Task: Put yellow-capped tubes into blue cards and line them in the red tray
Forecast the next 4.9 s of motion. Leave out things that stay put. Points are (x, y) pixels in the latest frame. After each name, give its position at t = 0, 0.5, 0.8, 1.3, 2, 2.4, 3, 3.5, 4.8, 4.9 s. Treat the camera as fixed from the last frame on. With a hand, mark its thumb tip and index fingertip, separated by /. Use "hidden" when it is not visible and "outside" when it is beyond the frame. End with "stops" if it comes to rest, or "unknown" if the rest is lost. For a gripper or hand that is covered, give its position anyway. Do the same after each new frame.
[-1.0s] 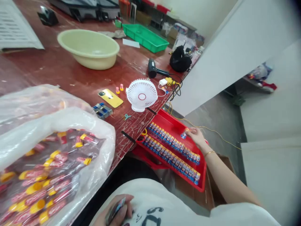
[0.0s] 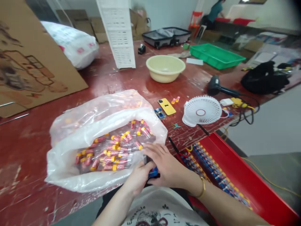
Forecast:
stack of blue card sleeves: (151, 169) (144, 163) (144, 160) (136, 158) (132, 159) (125, 158) (127, 155) (130, 150) hidden hidden
yellow-capped tube: hidden hidden hidden hidden (135, 129) (131, 130) (136, 140) (141, 149) (265, 215) (265, 215)
left hand: (157, 162)/(158, 162) (151, 158)/(154, 160) (151, 159)/(154, 163) (143, 155)/(144, 155) (138, 156)/(141, 159) (132, 154)/(135, 155) (140, 155)/(137, 156) (139, 145)/(142, 147) unknown
right hand: (151, 178)/(143, 153) (141, 156)/(139, 151) (140, 143)/(142, 146) (137, 143)/(139, 145) (138, 132)/(136, 133) (135, 134)/(131, 134) (137, 138)/(139, 134) (136, 164)/(140, 141) (263, 188)/(261, 185) (262, 188)/(259, 184)

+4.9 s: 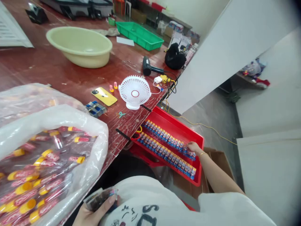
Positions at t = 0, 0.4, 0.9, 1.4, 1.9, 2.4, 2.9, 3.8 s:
stack of blue card sleeves: hidden (91, 209) outside (15, 219) (39, 208) (24, 208) (31, 209) (30, 205)
yellow-capped tube: hidden hidden hidden (33, 166) (44, 178) (49, 186) (34, 165) (32, 189)
right hand: (185, 136)/(184, 134) (161, 133)/(161, 133) (58, 175)/(44, 175) (39, 163)/(47, 153) (38, 175)/(57, 164) (39, 181)/(56, 171) (36, 165)/(41, 156) (31, 181)/(46, 169)

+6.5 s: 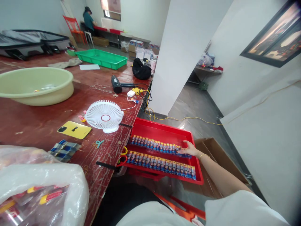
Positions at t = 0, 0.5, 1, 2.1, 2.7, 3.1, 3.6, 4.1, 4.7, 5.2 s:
right hand: (179, 152)/(184, 141) (143, 155)/(144, 149) (38, 221)/outside outside outside outside outside outside outside outside

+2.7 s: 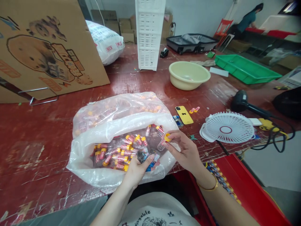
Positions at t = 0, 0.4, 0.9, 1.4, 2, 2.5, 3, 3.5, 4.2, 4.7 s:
stack of blue card sleeves: (147, 158) (145, 156) (147, 160) (149, 156) (150, 158) (157, 172) hidden hidden (149, 175) (138, 172)
yellow-capped tube: (164, 142) (161, 144) (154, 152) (161, 155) (162, 154) (177, 160) outside hidden hidden hidden
left hand: (156, 155)/(156, 161) (156, 156)/(153, 161) (156, 150)/(158, 150) (159, 153)/(159, 149) (161, 156)/(160, 152) (164, 165)/(165, 162) unknown
right hand: (167, 145)/(168, 140) (164, 147)/(163, 142) (157, 153)/(159, 145) (158, 168)/(160, 147) (158, 166)/(161, 147) (171, 170)/(181, 154) outside outside (151, 185)/(144, 157) unknown

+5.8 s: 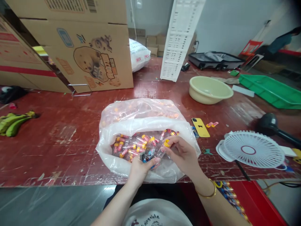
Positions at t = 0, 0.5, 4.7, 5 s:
stack of blue card sleeves: (149, 158) (151, 154) (140, 170) (145, 167)
yellow-capped tube: (164, 148) (161, 156) hidden hidden
left hand: (160, 158)/(157, 157) (161, 150)/(163, 151) (155, 178)/(148, 168) (157, 171)/(150, 170)
right hand: (165, 147)/(168, 146) (153, 171)/(160, 148) (175, 157)/(179, 151) (175, 159)/(177, 156)

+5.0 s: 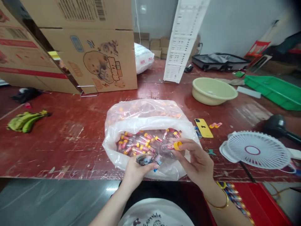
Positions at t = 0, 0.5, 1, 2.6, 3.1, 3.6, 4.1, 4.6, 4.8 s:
stack of blue card sleeves: (148, 161) (151, 162) (156, 158) hidden (181, 169) (154, 152) (157, 153) (158, 154) (158, 155)
yellow-capped tube: (172, 146) (165, 151) (167, 158) outside hidden hidden hidden hidden hidden
yellow-capped tube: hidden hidden hidden hidden hidden hidden (177, 135) (176, 139) (170, 143)
left hand: (159, 165)/(153, 164) (162, 160)/(162, 161) (169, 156)/(169, 155) unknown
right hand: (176, 153)/(178, 150) (168, 150)/(170, 149) (159, 169)/(167, 149) outside (184, 184)/(186, 162) (159, 142)/(157, 137) (178, 142)/(180, 137) (178, 145)/(179, 140) (173, 146)/(174, 141)

